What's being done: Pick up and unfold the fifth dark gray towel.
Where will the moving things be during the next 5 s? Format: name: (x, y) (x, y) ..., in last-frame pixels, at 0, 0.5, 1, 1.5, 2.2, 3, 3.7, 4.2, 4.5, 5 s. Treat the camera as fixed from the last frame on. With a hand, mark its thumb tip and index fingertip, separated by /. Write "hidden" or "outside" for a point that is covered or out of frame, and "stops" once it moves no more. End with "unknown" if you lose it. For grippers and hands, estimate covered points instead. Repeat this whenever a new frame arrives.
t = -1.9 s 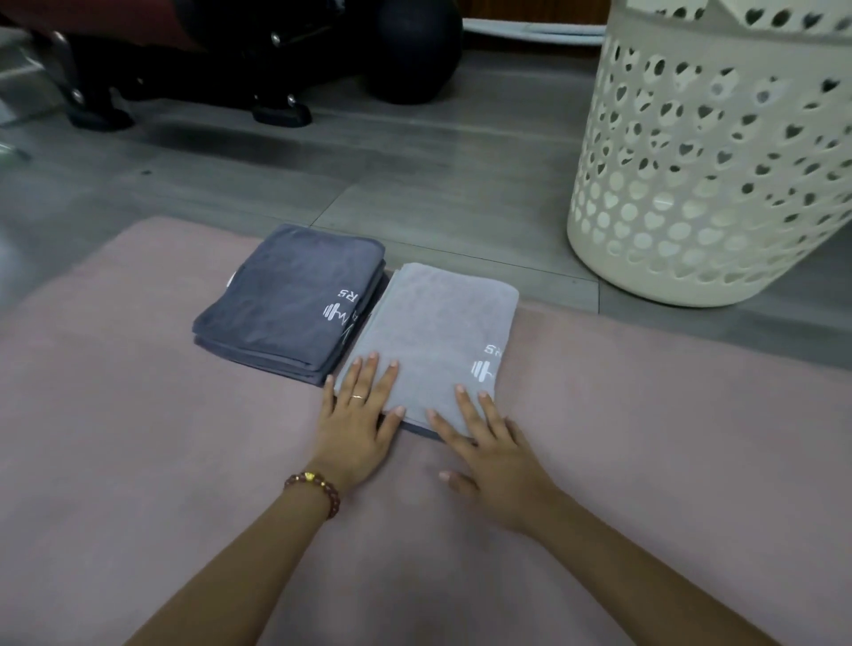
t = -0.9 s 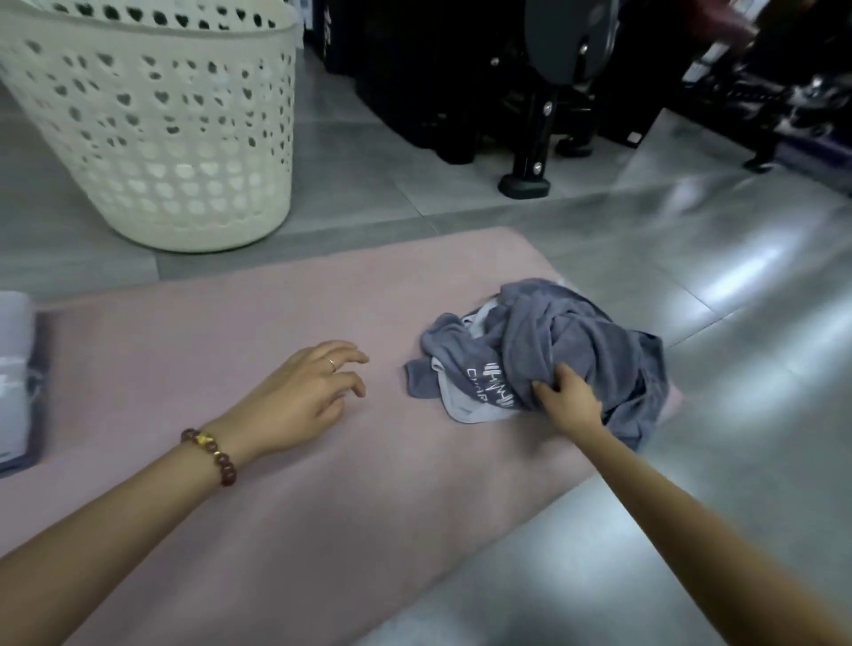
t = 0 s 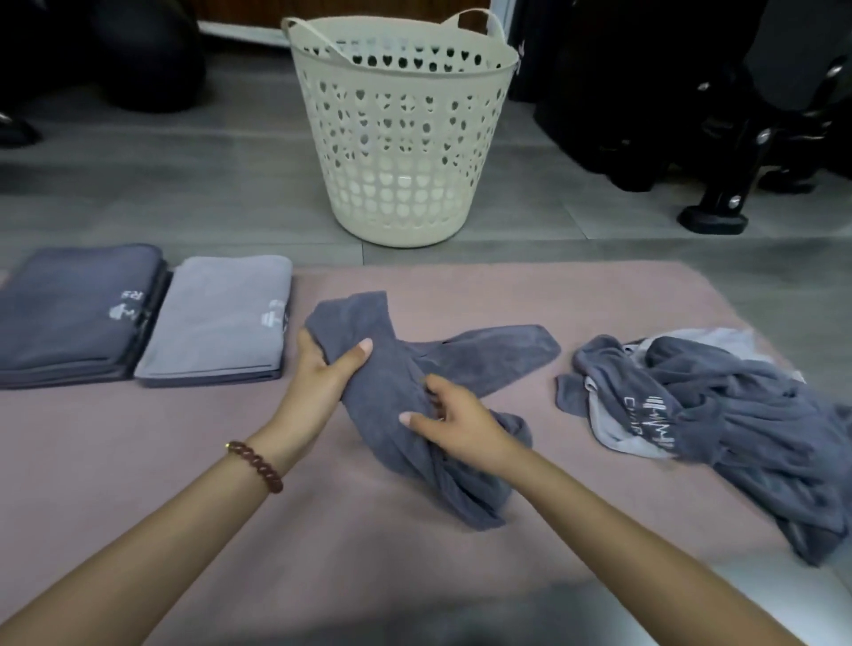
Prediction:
dark gray towel with white logo: (415, 397) (396, 404) (425, 409) (425, 404) (425, 376) (430, 376) (439, 311) outside outside outside
left hand: (369, 339)/(339, 317) (300, 319)/(293, 324) (400, 496)/(368, 466) (368, 469)/(359, 468) (288, 363)/(275, 378) (441, 315)/(461, 291) (289, 219)/(286, 224) outside unknown
right hand: (397, 413)/(404, 394) (458, 336)/(459, 317) (475, 448)/(504, 423) (507, 429)/(489, 413) (575, 352)/(562, 362) (436, 425)/(460, 368) (552, 296)/(552, 297) outside unknown

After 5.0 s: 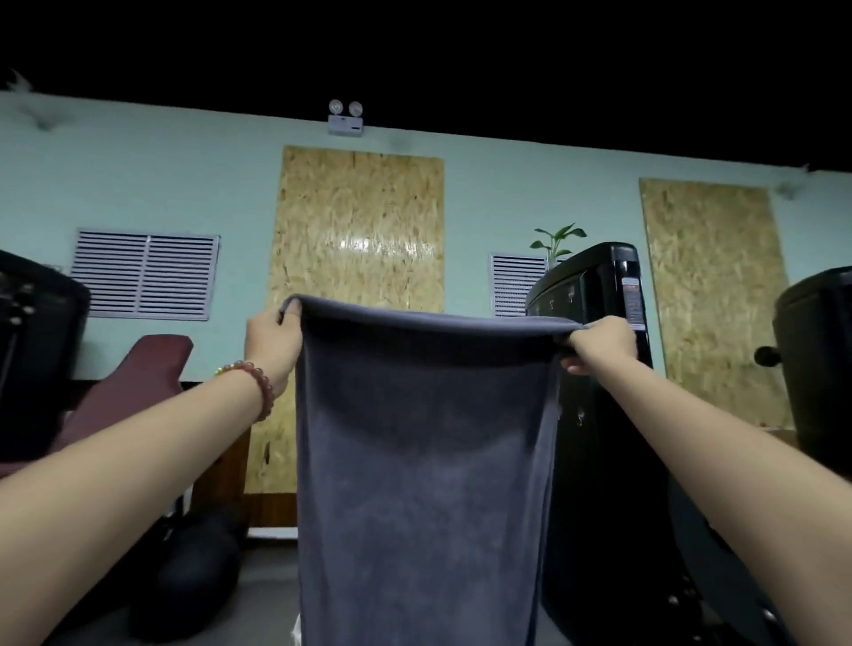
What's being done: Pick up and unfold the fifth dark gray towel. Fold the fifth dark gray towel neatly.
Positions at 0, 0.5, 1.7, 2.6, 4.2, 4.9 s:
dark gray towel with white logo: (426, 480) (417, 504) outside outside outside outside
left hand: (292, 297)/(301, 321) (279, 341)/(291, 373) outside outside unknown
right hand: (565, 344)/(566, 344) (564, 369)/(556, 372) outside outside unknown

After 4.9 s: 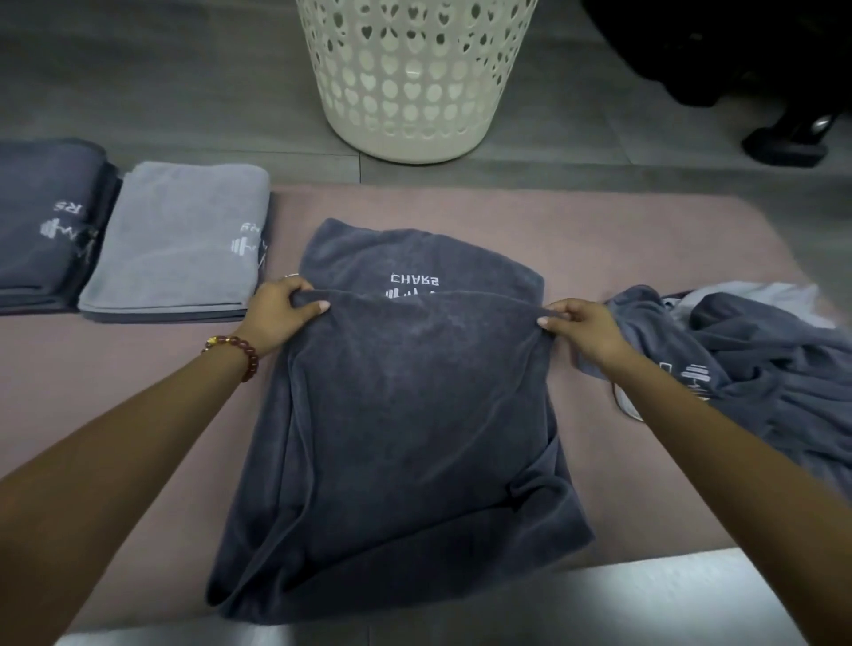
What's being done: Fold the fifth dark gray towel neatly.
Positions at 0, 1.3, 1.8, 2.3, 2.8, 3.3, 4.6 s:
dark gray towel with white logo: (413, 420) (418, 348) (416, 368) (412, 447) (414, 441) stops
left hand: (324, 304)/(314, 299) (340, 252)/(332, 242) (324, 275)/(328, 274) (280, 438)/(290, 434) (257, 323)/(260, 321) (268, 421)/(270, 418) (254, 438)/(257, 431)
right hand: (541, 321)/(543, 317) (491, 271)/(513, 273) (529, 306)/(523, 302) (524, 424)/(498, 378) (552, 315)/(546, 306) (549, 445)/(545, 442) (562, 460)/(553, 444)

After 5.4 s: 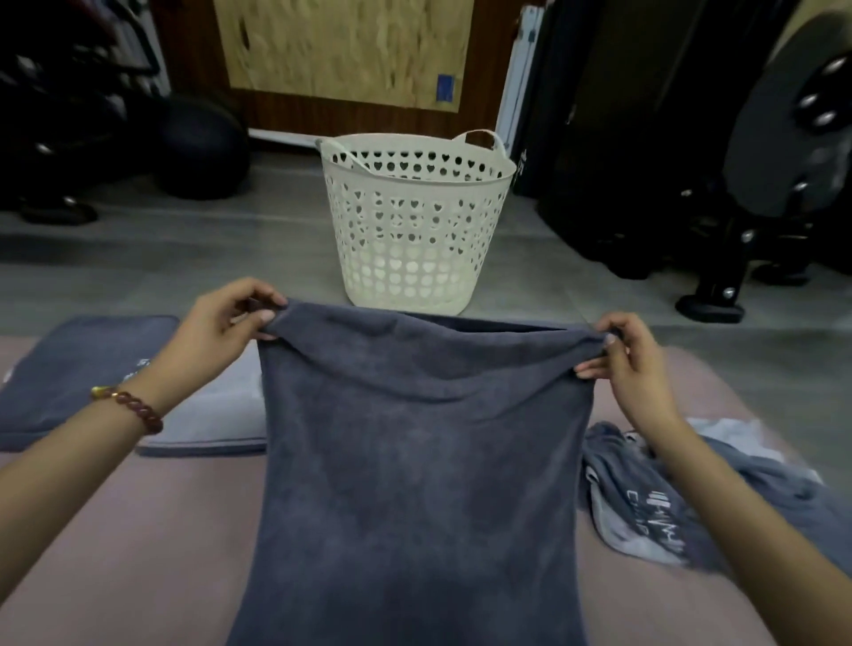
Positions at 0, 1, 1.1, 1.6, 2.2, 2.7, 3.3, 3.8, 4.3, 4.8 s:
dark gray towel with white logo: (423, 473) (413, 505) (413, 507) (414, 497) (418, 481) (447, 241) (477, 196) (442, 462) (434, 491) (437, 561)
left hand: (270, 311)/(288, 305) (266, 345)/(283, 331) (271, 352)/(292, 342) (270, 322)/(277, 313) (280, 310)/(286, 302) (258, 37)/(278, 40) outside (307, 305)/(310, 306) (320, 333)/(322, 333) (276, 564)/(292, 566)
right hand: (610, 334)/(598, 330) (591, 383)/(563, 371) (586, 379)/(563, 368) (590, 354)/(583, 346) (578, 341)/(575, 328) (676, 108)/(667, 104) (815, 44)/(800, 50) (569, 312)/(571, 318) (561, 356)/(560, 356) (608, 572)/(593, 561)

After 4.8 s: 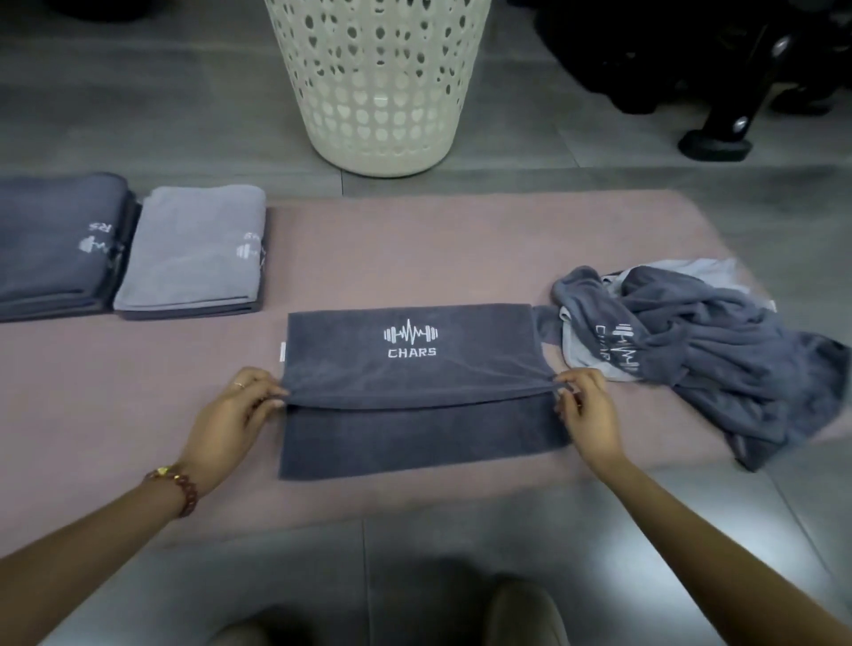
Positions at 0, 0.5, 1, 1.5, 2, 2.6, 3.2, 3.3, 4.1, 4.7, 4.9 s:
dark gray towel with white logo: (418, 389) (420, 395) (418, 396) (418, 399) (415, 396) (415, 396) (415, 396) (415, 396) (413, 401) (424, 390) (423, 365)
left hand: (273, 399)/(287, 399) (286, 451)/(299, 453) (282, 469)/(284, 469) (285, 471)/(285, 474) (365, 440)/(356, 397) (362, 372)/(349, 332) (371, 429)/(368, 386) (360, 444)/(361, 402) (429, 358)/(428, 331) (420, 313)/(440, 304) (401, 303)/(419, 306)
right hand: (568, 390)/(556, 382) (570, 433)/(563, 426) (571, 443)/(565, 437) (570, 450)/(563, 445) (469, 411)/(468, 377) (460, 374)/(460, 335) (446, 427)/(444, 387) (476, 435)/(472, 396) (514, 415)/(567, 396) (554, 384)/(568, 386) (554, 351)/(544, 356)

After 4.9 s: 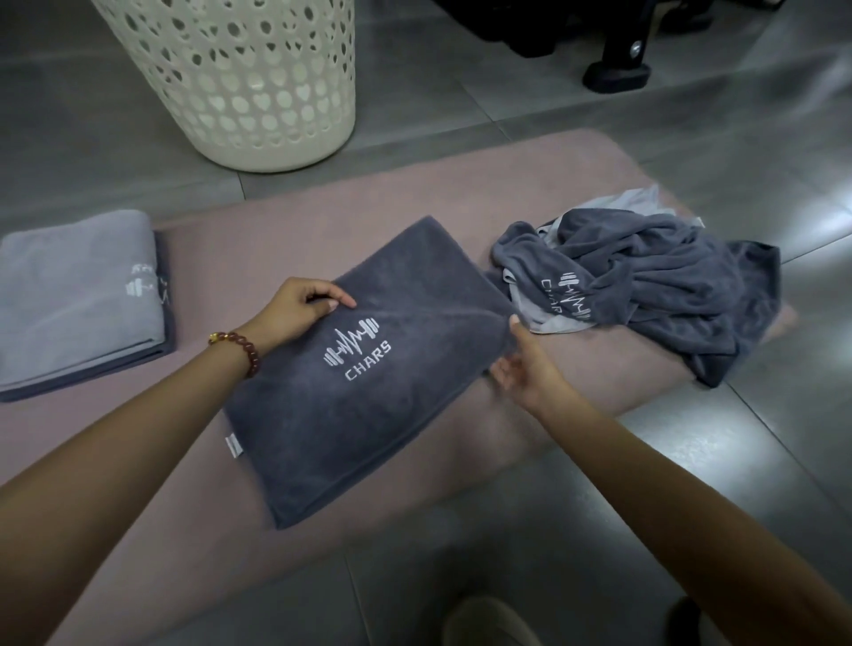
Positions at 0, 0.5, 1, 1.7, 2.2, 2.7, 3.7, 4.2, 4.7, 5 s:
dark gray towel with white logo: (370, 366) (365, 361) (419, 299) (404, 189) (405, 329) (413, 387) (419, 422) stops
left hand: (330, 304)/(351, 303) (352, 268)/(376, 259) (320, 197)/(330, 178) (309, 152)/(317, 108) (323, 377)/(329, 350) (334, 398)/(328, 397) (349, 367)/(351, 347) (380, 385)/(382, 358) (406, 411)/(392, 345) (406, 457)/(407, 398)
right hand: (504, 318)/(496, 325) (402, 389)/(399, 390) (523, 251)/(538, 208) (493, 185)/(498, 149) (461, 364)/(486, 354) (475, 426)/(474, 419) (484, 356)/(486, 336) (472, 346)/(485, 350) (416, 408)/(419, 366) (433, 454)/(434, 392)

